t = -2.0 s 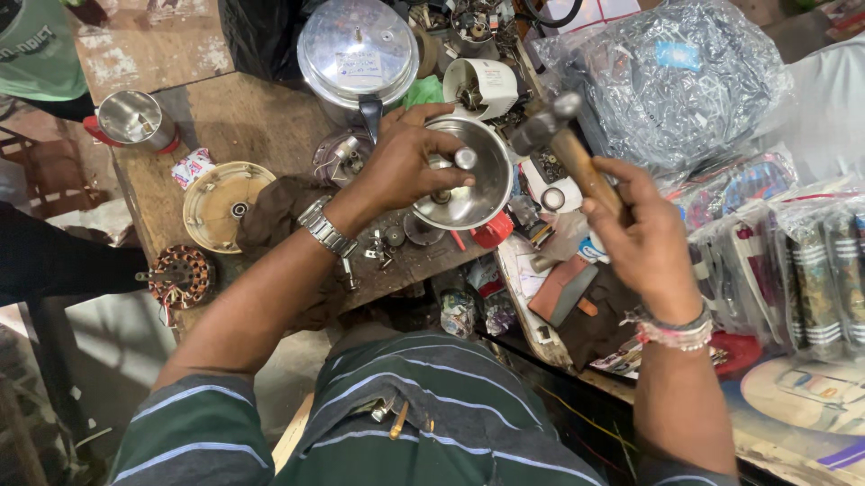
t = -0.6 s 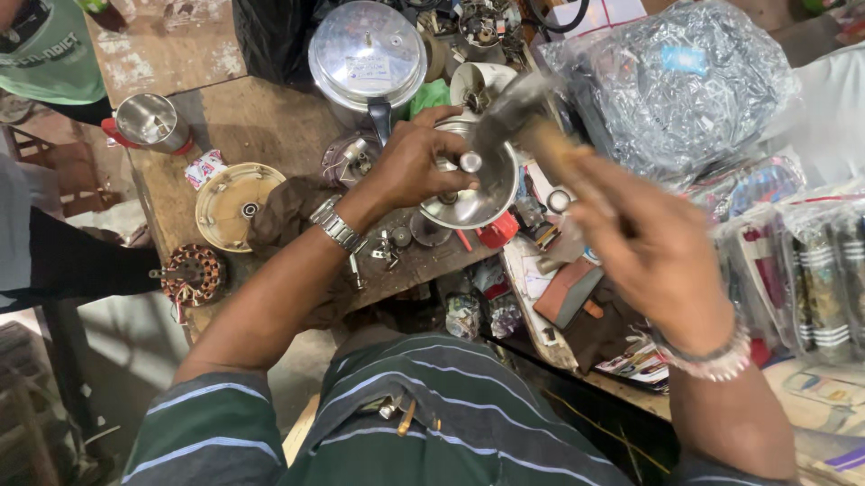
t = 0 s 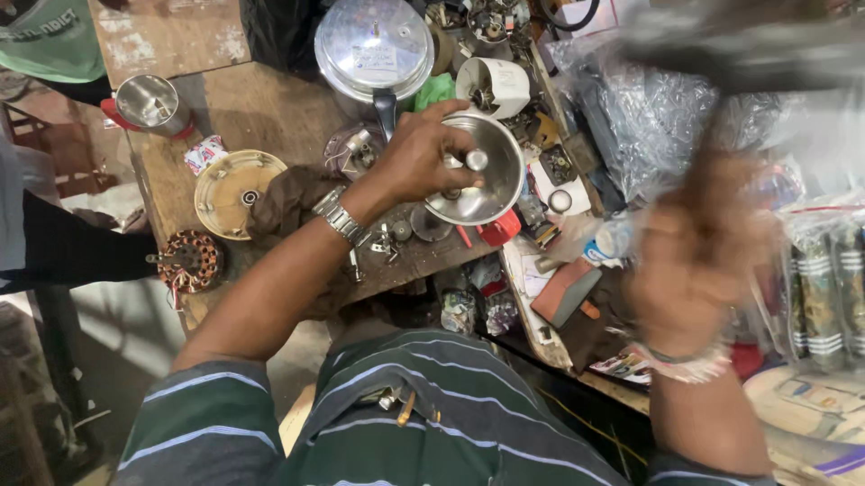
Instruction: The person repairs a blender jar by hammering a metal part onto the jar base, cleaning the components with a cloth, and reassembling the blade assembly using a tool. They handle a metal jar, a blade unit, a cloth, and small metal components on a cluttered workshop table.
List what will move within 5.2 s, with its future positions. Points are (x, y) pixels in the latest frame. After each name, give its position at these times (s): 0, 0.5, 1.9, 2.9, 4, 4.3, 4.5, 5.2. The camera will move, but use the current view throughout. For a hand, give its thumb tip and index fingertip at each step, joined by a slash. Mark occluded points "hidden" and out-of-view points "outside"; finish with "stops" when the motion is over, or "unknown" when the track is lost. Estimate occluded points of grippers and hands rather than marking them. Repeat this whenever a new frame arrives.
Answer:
steel blender jar with red handle: (474, 171) (472, 174) (361, 133) (469, 161) (470, 171) (464, 168) stops
ball-peen hammer with wooden handle: (710, 135) (523, 172) (632, 248) (623, 229) (773, 135) (526, 185) (602, 164) (484, 240)
cylindrical metal punch: (477, 161) hidden hidden (468, 148) (472, 162) (464, 161) (467, 156) (398, 277)
left hand: (473, 194)/(468, 175) (474, 190)/(467, 170) (325, 123)/(358, 110) (479, 169)/(466, 152) (469, 187)/(469, 157) (467, 188)/(470, 152) (473, 181)/(463, 163) (392, 289)/(396, 272)
right hand: (629, 220)/(682, 161) (566, 205)/(575, 146) (623, 284)/(646, 248) (611, 269)/(638, 234) (629, 215)/(678, 166) (537, 243)/(545, 188) (588, 213)/(617, 170) (483, 244)/(474, 223)

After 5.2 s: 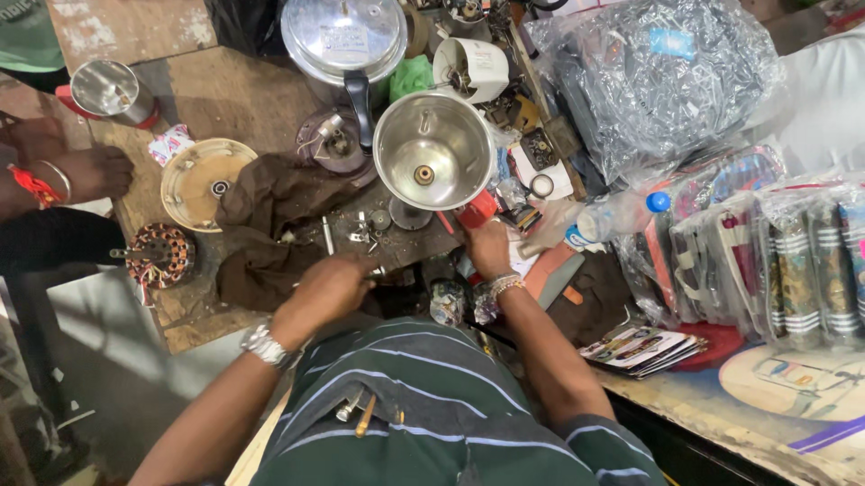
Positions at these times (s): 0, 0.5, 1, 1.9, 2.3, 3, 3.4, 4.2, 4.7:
steel blender jar with red handle: (434, 154) (434, 154) (434, 154) (460, 138) (316, 63) (383, 186) (403, 206) (394, 193) (393, 208)
long T-handled metal reamer: hidden hidden hidden hidden (599, 173) (437, 239) (446, 256) (453, 236) (463, 236)
left hand: (368, 285)/(372, 268) (442, 284)/(452, 271) (399, 283)/(393, 263) (463, 212)/(397, 126) (275, 147)/(303, 93) (311, 128)/(357, 134) (353, 128)/(377, 145) (355, 109)/(373, 131) (362, 120)/(381, 136)
right hand: (465, 236)/(455, 214) (482, 234)/(480, 236) (446, 189)/(449, 173) (501, 169)/(502, 168) (614, 178)/(620, 172) (470, 268)/(489, 260) (477, 290)/(461, 269) (480, 237)/(480, 204) (489, 237)/(482, 207)

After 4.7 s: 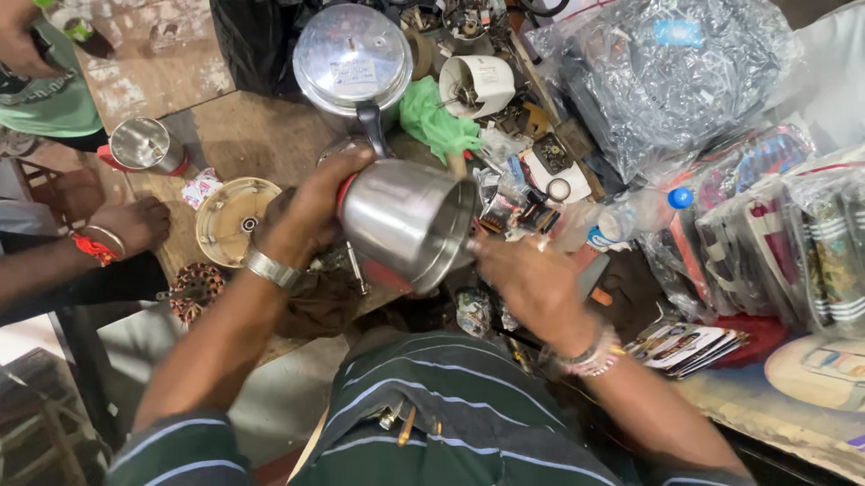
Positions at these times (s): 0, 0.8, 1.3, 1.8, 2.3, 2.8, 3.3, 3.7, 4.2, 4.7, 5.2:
steel blender jar with red handle: (406, 223) (423, 218) (421, 214) (421, 220) (424, 215) (434, 208) (437, 204) (426, 206) (434, 205) (436, 207) (427, 199)
long T-handled metal reamer: (472, 246) (482, 262) (477, 259) (470, 259) (472, 244) (486, 241) (492, 238) (460, 237) (483, 246) (476, 250) (451, 234)
left hand: (366, 142)/(388, 155) (357, 139)/(400, 158) (375, 127)/(403, 151) (383, 135)/(407, 154) (381, 126)/(405, 150) (390, 140)/(414, 143) (378, 137)/(405, 143) (387, 118)/(405, 140) (388, 134)/(409, 148) (380, 141)/(404, 146) (373, 131)/(402, 140)
right hand: (497, 244)/(488, 216) (516, 265)/(508, 253) (508, 266)/(498, 246) (488, 268)/(470, 247) (501, 262)/(491, 245) (501, 246)/(493, 227) (497, 232)/(489, 212) (487, 252)/(483, 227) (486, 243)/(479, 228) (472, 242)/(467, 225) (439, 255)/(446, 203)

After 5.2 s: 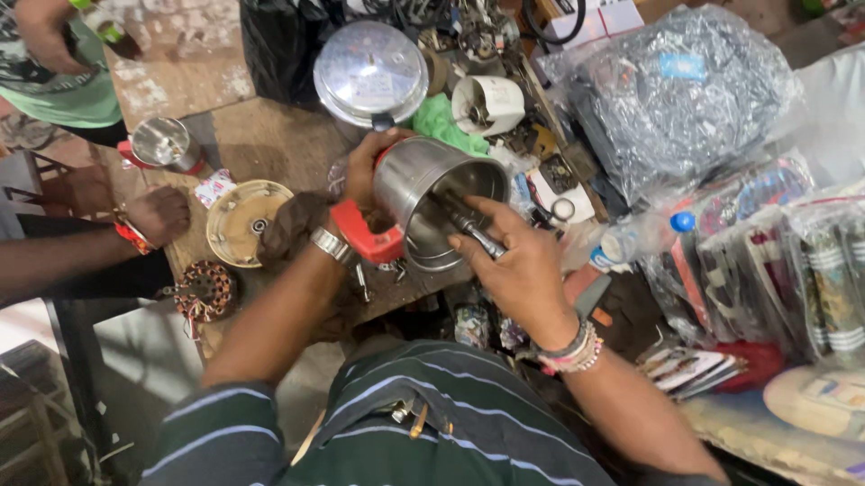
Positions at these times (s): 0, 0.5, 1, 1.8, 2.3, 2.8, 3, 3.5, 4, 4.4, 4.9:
steel blender jar with red handle: (435, 200) (430, 194) (449, 205) (436, 178) (454, 194) (445, 184) (434, 179) (433, 181) (441, 175) (432, 171) (439, 182)
long T-handled metal reamer: (469, 227) (446, 222) (485, 271) (493, 232) (493, 256) (478, 242) (469, 215) (469, 211) (472, 230) (477, 213) (462, 215)
left hand: (395, 125)/(422, 136) (377, 129)/(413, 133) (395, 138)/(410, 115) (385, 103)/(401, 79) (405, 124)/(413, 82) (383, 116)/(407, 95) (361, 121)/(404, 108) (378, 105)/(406, 107) (394, 110)/(408, 85) (374, 116)/(400, 88) (380, 110)/(416, 126)
right hand: (456, 247)/(466, 196) (447, 243)/(446, 205) (467, 240)/(464, 219) (468, 237)/(476, 226) (481, 229)/(474, 233) (490, 211)/(491, 249) (474, 217)/(437, 229) (478, 219)/(484, 195) (473, 225)/(479, 232) (451, 228)/(458, 210) (463, 249)/(476, 200)

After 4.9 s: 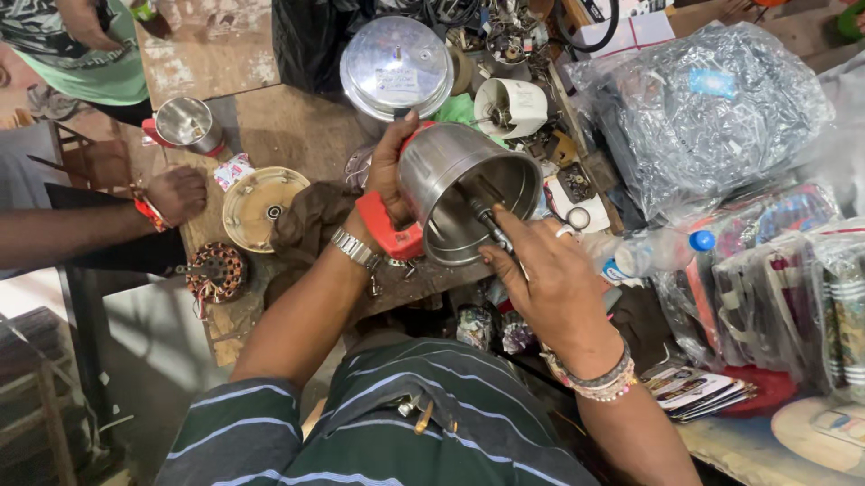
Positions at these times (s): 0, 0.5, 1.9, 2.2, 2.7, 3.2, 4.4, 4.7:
steel blender jar with red handle: (462, 189) (452, 197) (398, 150) (360, 199) (466, 293) (507, 288) (469, 200) (463, 198)
long T-handled metal reamer: (489, 223) (494, 263) (512, 230) (529, 221) (495, 206) stops
left hand: (410, 114)/(443, 132) (405, 134)/(420, 107) (351, 107)/(379, 110) (310, 171)/(342, 170) (427, 250)/(434, 260) (403, 243)/(400, 240) (457, 204)/(465, 195) (452, 209)/(458, 201)
right hand: (484, 256)/(501, 209) (481, 248)/(482, 224) (566, 284)/(544, 247) (535, 242)/(528, 222) (463, 278)/(452, 272) (504, 264)/(484, 254) (521, 184)/(498, 175) (525, 176)/(493, 166)

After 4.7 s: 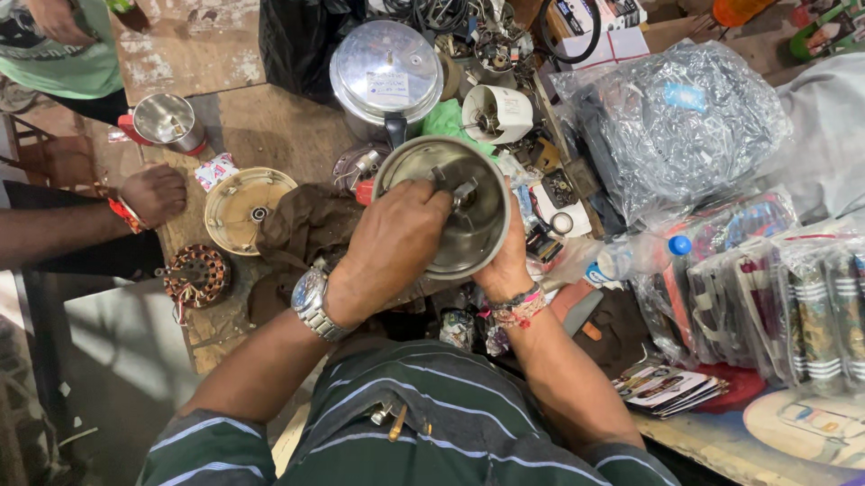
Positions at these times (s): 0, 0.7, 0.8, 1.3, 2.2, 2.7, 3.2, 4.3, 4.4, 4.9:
steel blender jar with red handle: (446, 207) (396, 233) (395, 232) (402, 239) (580, 162) (555, 189) (425, 264) (383, 197) (381, 192) (416, 196)
long T-handled metal reamer: (478, 215) (478, 215) (478, 215) (478, 215) (478, 215) hidden hidden (503, 220) (523, 215) (471, 244)
blender blade with shaft: (457, 193) hidden hidden hidden (346, 207) (362, 246) hidden hidden hidden (369, 263)
left hand: (434, 218)/(440, 211) (401, 210)/(424, 184) (400, 205)/(427, 185) (384, 201)/(431, 199) (353, 234)/(343, 213) (368, 265)/(373, 243) (338, 210)/(392, 203) (318, 165)/(355, 160) (321, 159)/(360, 155) (353, 143)/(393, 151)
right hand: (507, 186)/(476, 176) (408, 264)/(446, 190) (403, 270)/(458, 183) (456, 238)/(491, 158) (659, 175)/(627, 139) (646, 186)/(612, 158) (455, 199)/(452, 187) (517, 229)/(509, 229) (542, 243)/(533, 225) (488, 281)/(492, 256)

